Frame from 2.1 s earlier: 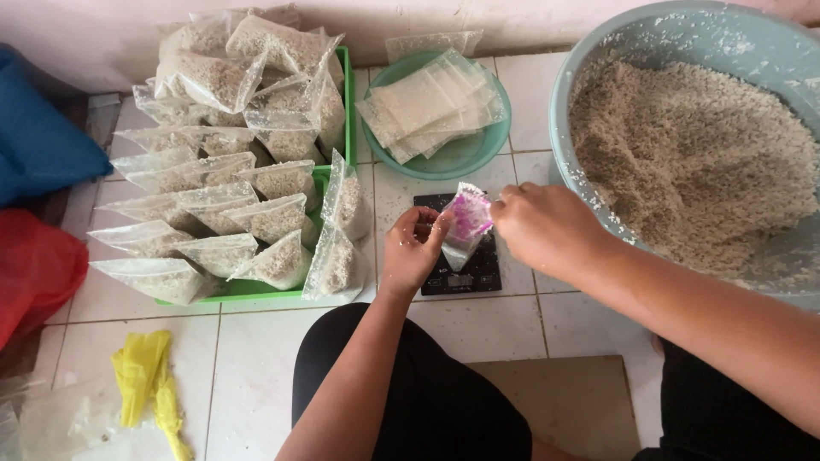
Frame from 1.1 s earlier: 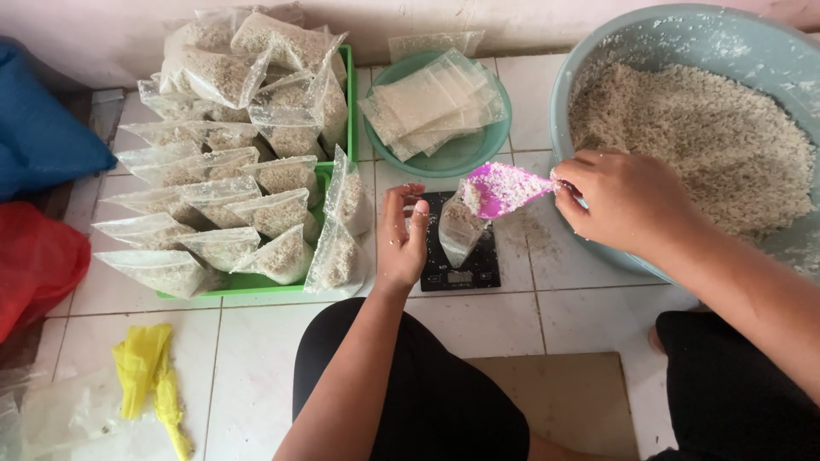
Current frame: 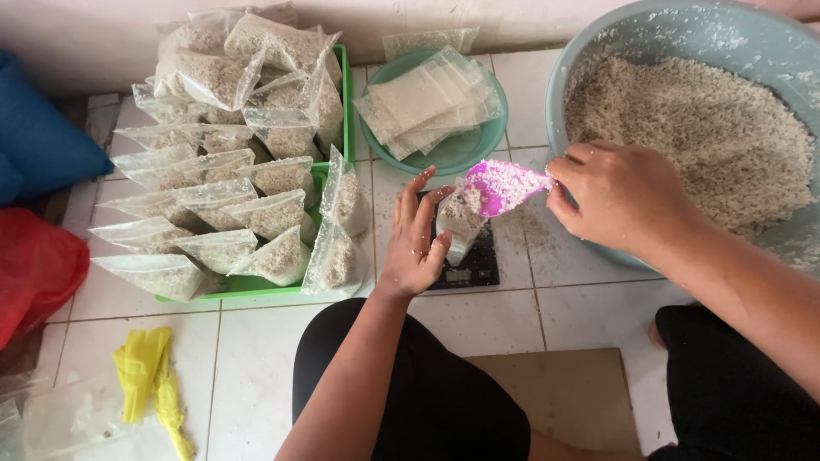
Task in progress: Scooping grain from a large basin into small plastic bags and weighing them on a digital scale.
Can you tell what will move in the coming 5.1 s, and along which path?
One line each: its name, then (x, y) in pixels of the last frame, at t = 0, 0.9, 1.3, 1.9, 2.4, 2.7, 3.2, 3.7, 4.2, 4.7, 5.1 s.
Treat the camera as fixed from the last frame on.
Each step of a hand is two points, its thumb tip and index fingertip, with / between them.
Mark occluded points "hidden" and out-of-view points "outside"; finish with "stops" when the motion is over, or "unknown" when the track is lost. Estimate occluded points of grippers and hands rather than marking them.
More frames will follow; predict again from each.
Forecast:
pink plastic scoop: (507, 184) (503, 184) (505, 185) (506, 185) (654, 89) (661, 154) (648, 166) (654, 162) stops
clear plastic zip bag: (459, 227) (459, 227) (459, 227) (459, 227) (459, 227) (459, 227) (459, 227) (457, 217) (476, 209) (471, 223) (470, 226)
left hand: (449, 229)/(455, 192) (449, 225)/(454, 193) (456, 224)/(460, 185) (450, 219)/(455, 180) (431, 199)/(425, 195) (419, 198)/(411, 182) (422, 195)/(427, 174) (437, 215)/(448, 167) (470, 232)/(456, 193) (473, 219)/(467, 208) (466, 217)/(464, 217)
right hand: (558, 181)/(561, 180) (555, 179)/(559, 178) (557, 180)/(562, 182) (558, 182)/(565, 182) (724, 106)/(713, 125) (694, 159)/(697, 163) (654, 173)/(657, 154) (478, 250)/(462, 224) (525, 210)/(516, 202) (499, 220)/(493, 208) (503, 213)/(499, 216)

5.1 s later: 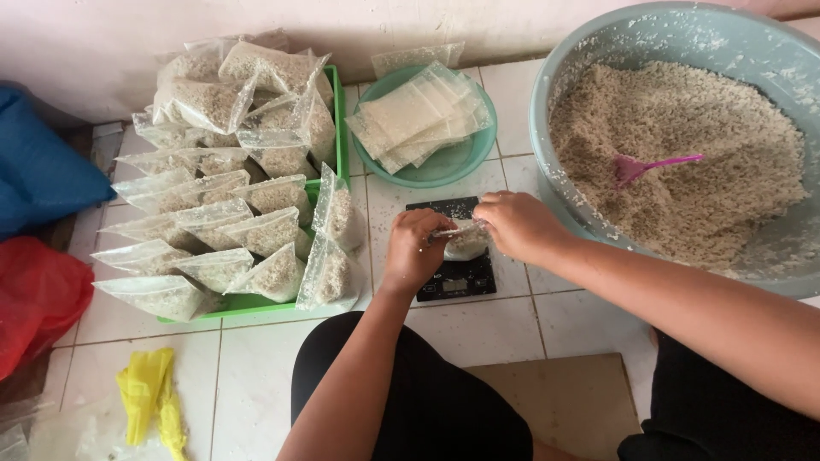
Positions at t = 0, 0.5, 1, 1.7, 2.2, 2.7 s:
right hand: (492, 226)/(490, 228) (502, 222)/(500, 223) (507, 222)/(503, 225) (492, 223)/(478, 229) (484, 226)/(480, 231) (488, 248)/(484, 224)

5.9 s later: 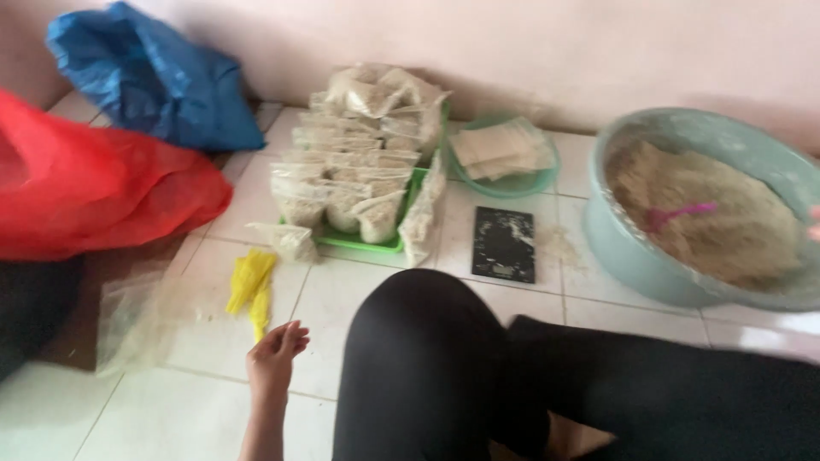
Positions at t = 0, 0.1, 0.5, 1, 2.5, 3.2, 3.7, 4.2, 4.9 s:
clear plastic zip bag: hidden hidden hidden hidden (514, 149) (571, 115) (591, 201) stops
left hand: (295, 326)/(299, 327) (295, 327)/(298, 326) (401, 216)/(407, 220) (688, 153)/(712, 185) (502, 171)/(489, 129) (584, 146)/(549, 98) (606, 237)/(571, 180) (601, 244)/(569, 181) (603, 239)/(571, 174)

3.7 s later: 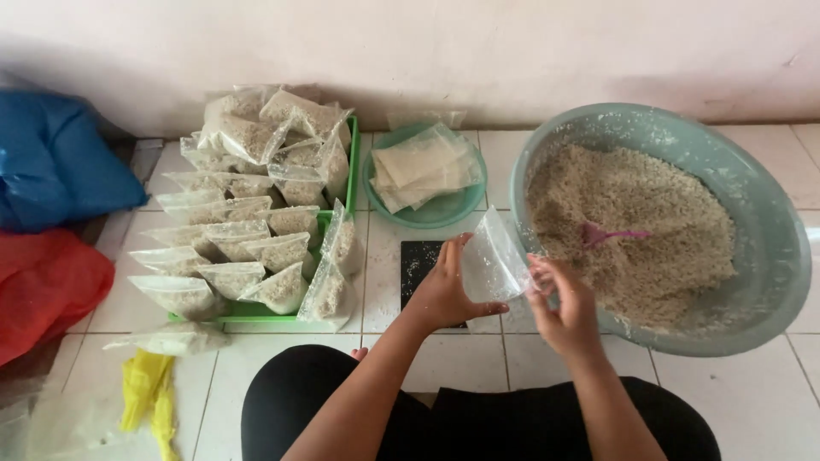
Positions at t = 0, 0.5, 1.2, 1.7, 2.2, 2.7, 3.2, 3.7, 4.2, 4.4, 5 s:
pink plastic scoop: (601, 234) (601, 234) (601, 234) (601, 234) (601, 234) (589, 232) (611, 241) (579, 259) (579, 253) (588, 244) (559, 252)
clear plastic zip bag: (493, 260) (490, 262) (488, 263) (493, 267) (506, 269) (498, 252) (502, 254) (500, 261) (507, 267) (507, 271) (503, 281)
left hand: (508, 312)/(470, 235) (508, 310)/(471, 229) (509, 305)/(471, 225) (509, 306)/(481, 231) (522, 300)/(498, 234) (510, 279)/(496, 223) (515, 288)/(495, 220) (516, 299)/(493, 226) (519, 300)/(501, 243) (518, 299)/(499, 248) (516, 303)/(495, 255)
right hand: (530, 284)/(533, 259) (505, 285)/(509, 276) (497, 293)/(504, 274) (522, 281)/(524, 265) (619, 219)/(629, 204) (603, 256)/(605, 252) (635, 255)/(637, 262) (598, 267)/(595, 267) (601, 256)/(601, 264) (614, 251)/(614, 256) (595, 258)/(599, 272)

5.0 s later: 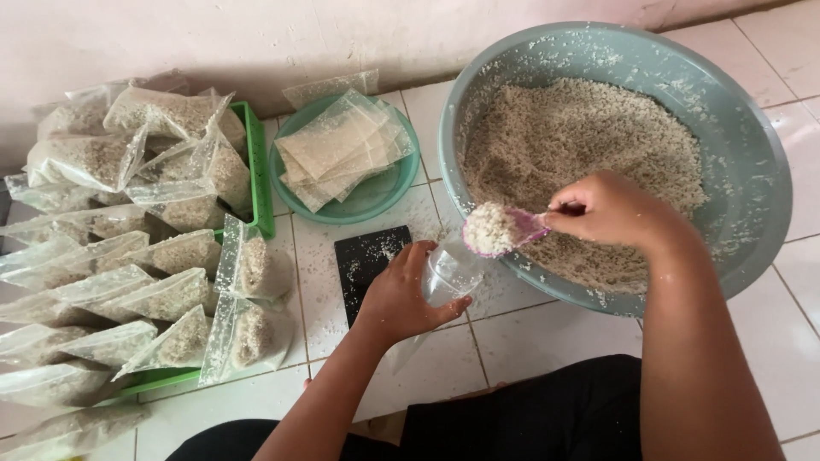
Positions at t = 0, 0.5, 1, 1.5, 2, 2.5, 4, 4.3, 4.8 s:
pink plastic scoop: (507, 228) (491, 248) (461, 263) (458, 240) (470, 212) (601, 185) (536, 201) (498, 231) (471, 257)
clear plastic zip bag: (448, 278) (450, 278) (451, 279) (443, 264) (436, 251) (442, 259) (452, 272) stops
left hand: (468, 303)/(435, 246) (470, 306)/(434, 244) (473, 312)/(428, 247) (469, 291)/(417, 233) (466, 284)/(411, 227) (467, 293)/(422, 232) (470, 302)/(438, 242) (469, 304)/(436, 243) (473, 309)/(434, 248)
right hand: (550, 227)/(559, 242) (527, 242)/(557, 255) (496, 263)/(513, 281) (512, 258)/(509, 278) (517, 235)/(530, 253) (623, 208)/(631, 207) (584, 207)/(586, 221) (542, 229)/(552, 249) (508, 250)/(532, 269)

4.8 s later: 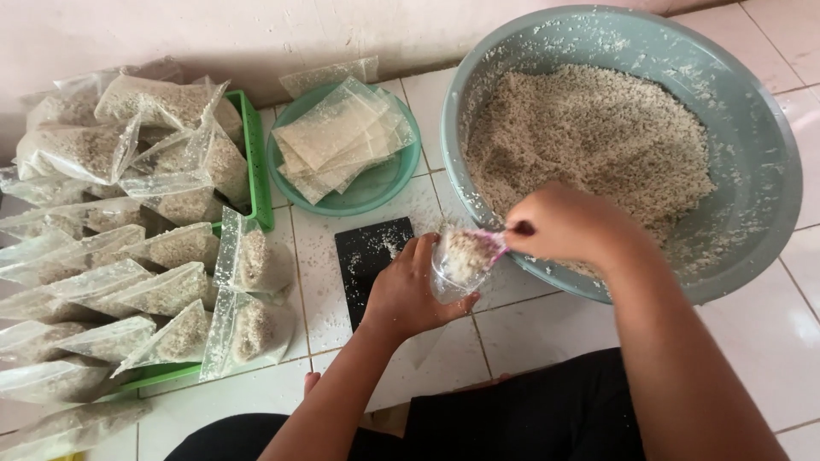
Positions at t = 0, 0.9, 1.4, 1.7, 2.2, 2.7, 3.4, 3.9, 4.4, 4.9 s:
pink plastic scoop: (475, 248) (585, 176) (580, 228) (563, 231) (564, 201) (518, 205) (455, 248) (488, 209) (540, 189) (532, 215)
clear plastic zip bag: (457, 270) (443, 251) (443, 255) (447, 256) (449, 258) (453, 265) (447, 264) (435, 252) (451, 261) (451, 264)
left hand: (478, 301)/(437, 240) (468, 279)/(420, 225) (469, 288)/(422, 229) (470, 288)/(426, 230) (472, 289)/(431, 235) (473, 291)/(434, 240) (469, 289)/(420, 234) (464, 276)/(412, 222) (472, 291)/(428, 231) (472, 296)/(431, 233)
right hand: (513, 241)/(538, 260) (637, 195)/(647, 218) (613, 228)/(611, 230) (587, 231)/(583, 235) (604, 205)/(599, 215) (573, 213)/(571, 229) (496, 244)/(510, 266) (540, 231)/(554, 253) (576, 206)/(576, 207) (552, 207)/(564, 227)

